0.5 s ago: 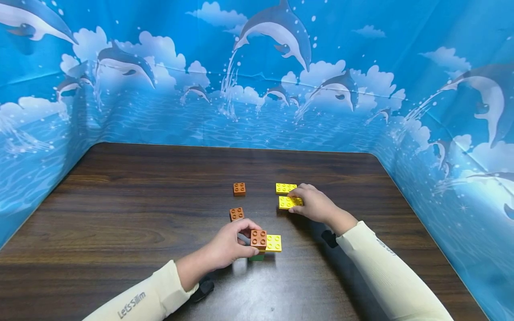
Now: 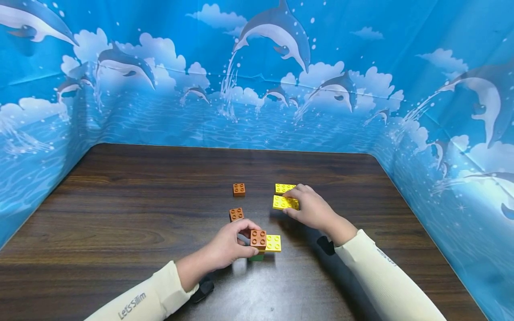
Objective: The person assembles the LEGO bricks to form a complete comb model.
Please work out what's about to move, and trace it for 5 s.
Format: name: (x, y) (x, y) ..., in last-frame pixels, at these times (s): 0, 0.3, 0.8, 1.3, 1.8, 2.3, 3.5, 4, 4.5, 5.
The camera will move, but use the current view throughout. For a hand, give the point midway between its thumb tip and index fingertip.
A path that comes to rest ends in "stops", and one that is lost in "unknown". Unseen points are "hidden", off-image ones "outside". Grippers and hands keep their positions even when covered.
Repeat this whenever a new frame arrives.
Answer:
yellow 2x4 LEGO plate: (286, 203) (284, 204) (283, 215) (276, 227) (270, 233) stops
right hand: (278, 206) (277, 206) (274, 219) (267, 231) (261, 236) (259, 237) stops

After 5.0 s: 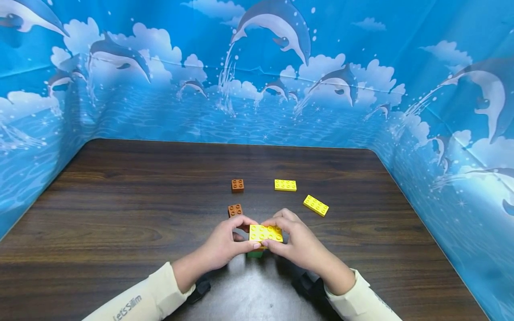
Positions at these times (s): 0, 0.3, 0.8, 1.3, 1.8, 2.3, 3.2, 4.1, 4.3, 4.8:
left hand: (253, 235) (253, 235) (239, 215) (228, 202) (230, 205) (231, 209) (231, 215) (232, 206) (233, 207) (237, 210)

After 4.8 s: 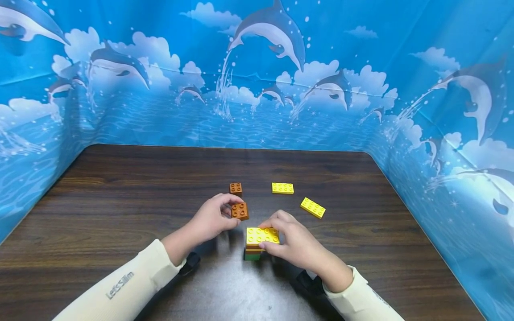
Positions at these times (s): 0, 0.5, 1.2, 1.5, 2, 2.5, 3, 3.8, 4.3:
brown 2x2 LEGO brick: (239, 211) (244, 218) (249, 225) (250, 228) (252, 231) stops
left hand: (235, 213) (239, 220) (245, 227) (246, 231) (248, 234) stops

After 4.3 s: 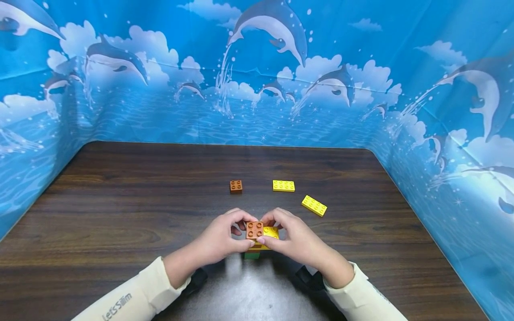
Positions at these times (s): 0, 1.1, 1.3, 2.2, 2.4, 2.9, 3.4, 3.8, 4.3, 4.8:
yellow 2x4 LEGO plate: (314, 206) (314, 206) (314, 206) (313, 205) (313, 205) (313, 206) (308, 202) (297, 199) (287, 205) (278, 214)
right hand: (253, 233) (283, 207) (291, 202) (304, 202) (306, 203) (306, 206) (300, 201) (289, 199) (277, 205) (270, 213)

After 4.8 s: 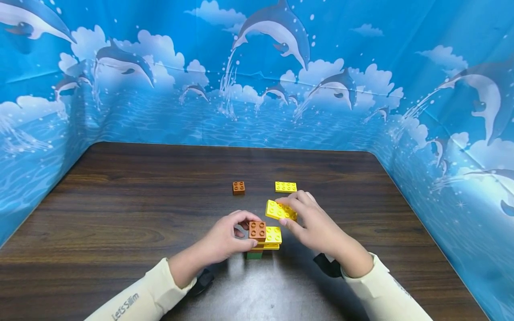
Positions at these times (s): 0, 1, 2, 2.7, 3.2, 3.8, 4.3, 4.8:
yellow 2x4 LEGO plate: (281, 211) (270, 224) (265, 227) stops
left hand: (253, 233) (252, 232) (253, 233) (254, 226) (255, 228) (255, 229) (254, 229) (251, 222)
right hand: (272, 213) (260, 227) (256, 229) stops

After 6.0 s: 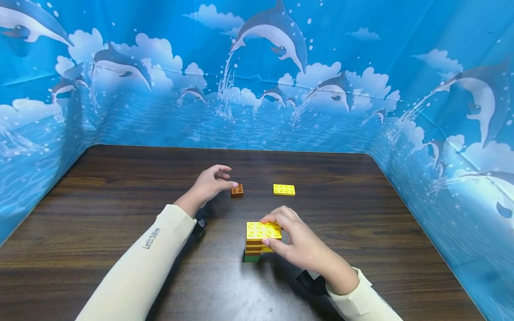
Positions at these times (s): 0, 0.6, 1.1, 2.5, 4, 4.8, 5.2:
brown 2x2 LEGO brick: (237, 191) (237, 191) (236, 189) (239, 183) (246, 199) (251, 218) (253, 225)
left hand: (227, 177) (229, 184) (230, 186) (233, 185) (241, 201) (246, 221) (247, 227)

